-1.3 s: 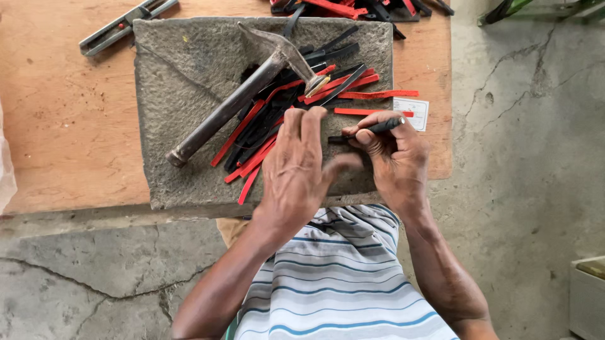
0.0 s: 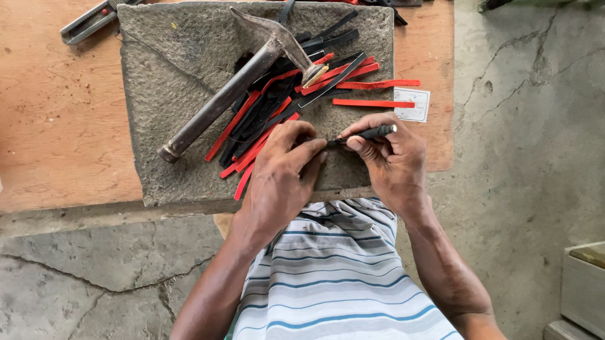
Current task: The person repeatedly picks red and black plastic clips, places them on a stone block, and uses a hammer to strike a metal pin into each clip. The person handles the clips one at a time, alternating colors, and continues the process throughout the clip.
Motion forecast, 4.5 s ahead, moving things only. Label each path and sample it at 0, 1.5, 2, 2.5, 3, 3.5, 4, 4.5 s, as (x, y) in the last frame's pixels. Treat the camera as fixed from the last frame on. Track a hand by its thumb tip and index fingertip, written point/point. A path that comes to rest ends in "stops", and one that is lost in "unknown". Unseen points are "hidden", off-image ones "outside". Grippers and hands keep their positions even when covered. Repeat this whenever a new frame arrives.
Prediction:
metal hammer: (240, 80) (240, 80) (238, 81) (248, 76) (283, 101) (318, 129) (253, 55) (241, 67)
black metal punch pin: (372, 133) (351, 138) (347, 142) (343, 139) (342, 138) (340, 141) (349, 142) (355, 139)
black plastic strip: (336, 143) (399, 128) (396, 133) (392, 135) (394, 136) (396, 137) (398, 138) (329, 148)
left hand: (324, 157)/(324, 139) (252, 103)/(230, 86) (235, 101)/(212, 101) (203, 120)/(197, 51) (213, 139)/(223, 65) (239, 134)/(281, 82) (241, 87)/(246, 63) (301, 187)/(327, 155)
right hand: (349, 140)/(355, 130) (332, 146)/(339, 139) (330, 149)/(329, 138) (327, 148)/(327, 145) (326, 147)/(327, 145) (325, 149)/(326, 147) (333, 152)/(333, 144) (337, 147)/(340, 140)

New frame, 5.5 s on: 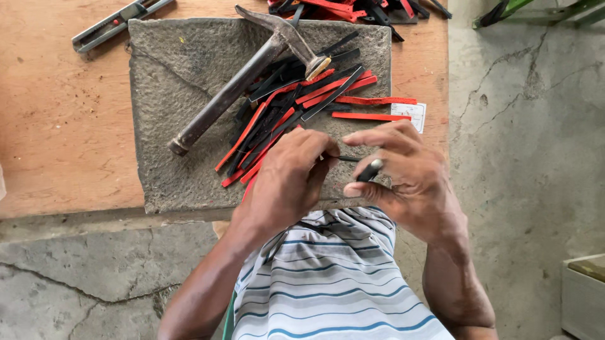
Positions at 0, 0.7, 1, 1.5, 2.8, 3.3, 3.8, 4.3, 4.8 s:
metal hammer: (246, 76) (246, 76) (246, 76) (246, 76) (246, 76) (246, 76) (241, 78) (248, 70) (297, 128)
black metal punch pin: (369, 172) (400, 139) (440, 144) (419, 141) (356, 145) (353, 146) (348, 152) (347, 150) hidden
black plastic strip: (346, 158) (354, 148) (366, 152) (355, 152) (330, 152) (326, 152) hidden hidden hidden
left hand: (326, 162)/(334, 152) (334, 162)/(336, 147) (335, 160)/(334, 146) (355, 162)/(338, 126) (319, 176)/(328, 157) (312, 165)/(315, 153) (231, 112)/(211, 95) (218, 100)/(204, 92) (219, 148)/(268, 110)
right hand: (355, 195)/(370, 179) (373, 145)/(382, 136) (417, 153)/(425, 144) (389, 148)/(395, 139) (334, 152)/(343, 143) (330, 153)/(338, 144) (327, 159)/(332, 149) (326, 158)/(326, 150) (320, 158)/(323, 152)

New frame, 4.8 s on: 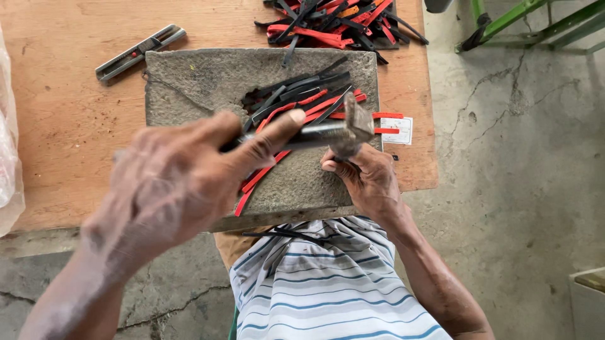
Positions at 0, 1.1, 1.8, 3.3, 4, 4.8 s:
metal hammer: (304, 136) (283, 93) (263, 100) stops
black metal punch pin: hidden (344, 159) (353, 155) (400, 164) (389, 155) (365, 150)
black plastic strip: hidden (395, 160) (329, 164) (334, 36) stops
red plastic strip: (383, 130) (383, 130) (383, 130) (378, 135) (351, 163) (336, 159)
left hand: (238, 152)/(281, 118) (265, 115)/(271, 86) (310, 203)/(329, 173) (340, 146)/(354, 137) (340, 168)/(338, 161) (324, 172)/(326, 158)
right hand: (325, 165)/(327, 159) (329, 167)/(332, 163) (334, 163)/(343, 157) (380, 168)/(385, 160) (365, 161)/(373, 154) (345, 157)/(351, 148)

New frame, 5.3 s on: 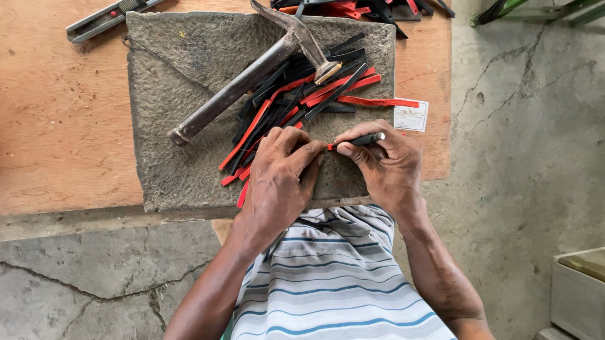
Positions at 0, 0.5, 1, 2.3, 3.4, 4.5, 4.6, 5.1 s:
metal hammer: (253, 73) (252, 72) (260, 64) (316, 84) (255, 68) stops
black metal punch pin: (363, 140) (349, 144) (344, 142) (343, 139) (372, 131) (365, 136) (362, 138) (346, 149)
red plastic strip: (332, 146) (395, 137) (391, 140) (393, 137) (339, 146) (338, 153) (334, 154) (366, 152)
left hand: (319, 162)/(321, 145) (244, 107)/(224, 79) (241, 88)/(244, 54) (243, 122)/(294, 82) (347, 176)/(323, 117) (290, 119)/(268, 96) (265, 107)/(231, 76) (240, 91)/(218, 82)
right hand: (339, 148)/(345, 138) (326, 150)/(336, 143) (324, 149)/(329, 139) (327, 150)/(332, 145) (348, 138)/(351, 134) (340, 143)/(347, 139) (337, 146)/(344, 141) (324, 157)/(329, 152)

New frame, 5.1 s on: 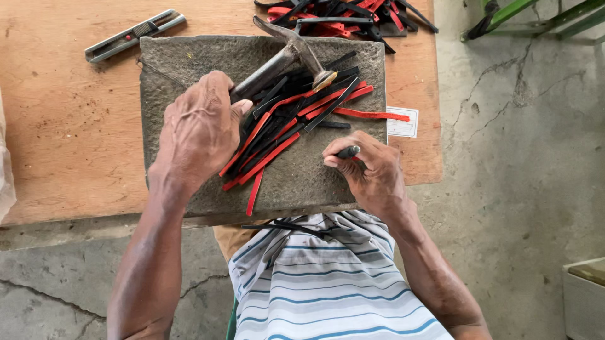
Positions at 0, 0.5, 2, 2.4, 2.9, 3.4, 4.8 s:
metal hammer: (259, 77) (283, 81) (261, 82) stops
black metal punch pin: (347, 152) (341, 141) (408, 132) (400, 132) (426, 124) (434, 130) (367, 140)
red plastic strip: (365, 154) (396, 150) (369, 167) (358, 145) (368, 148) (369, 154) (336, 147)
left hand: (247, 101)/(228, 93) (224, 110)/(245, 60) (350, 156)/(343, 124) (355, 155)/(359, 136) (359, 157)/(367, 147) (349, 163)/(361, 111) (316, 172)/(315, 117)
right hand: (326, 160)/(331, 156) (326, 150)/(325, 147) (376, 134)/(384, 128) (368, 132)/(384, 130) (398, 129)/(408, 117) (416, 132)/(419, 123) (344, 145)/(350, 136)

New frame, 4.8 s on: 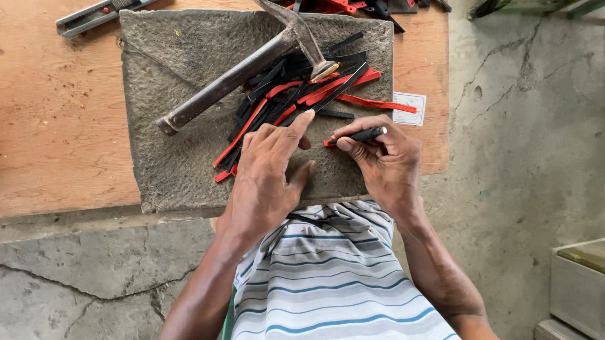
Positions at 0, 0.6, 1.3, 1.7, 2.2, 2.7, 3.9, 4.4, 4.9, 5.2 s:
metal hammer: (244, 71) (244, 67) (243, 41) outside (227, 11) (248, 49) (232, 62) (226, 61) (224, 61) (263, 73)
black metal punch pin: (364, 135) (343, 136) (337, 133) (335, 132) (334, 134) (342, 137) (368, 131) (357, 131) (338, 141) (331, 135)
red plastic strip: (330, 143) (357, 138) (393, 133) (389, 132) (388, 134) hidden (333, 146) (328, 147) (385, 131) (384, 127)
left hand: (309, 170)/(307, 111) (239, 91)/(217, 74) (190, 102)/(186, 48) (123, 104)/outside (197, 86)/outside (226, 80)/(226, 42) (307, 151)/(317, 134) (219, 102)/(188, 72) (209, 93)/(194, 85) (204, 117)/(205, 86)
right hand: (339, 141)/(345, 130) (321, 145)/(329, 137) (318, 142)/(322, 136) (318, 144)/(322, 138) (316, 147)/(322, 140) (324, 149)/(325, 138) (345, 137)/(354, 131) (333, 138)/(342, 132) (325, 149)/(324, 142) (320, 144)/(320, 141)

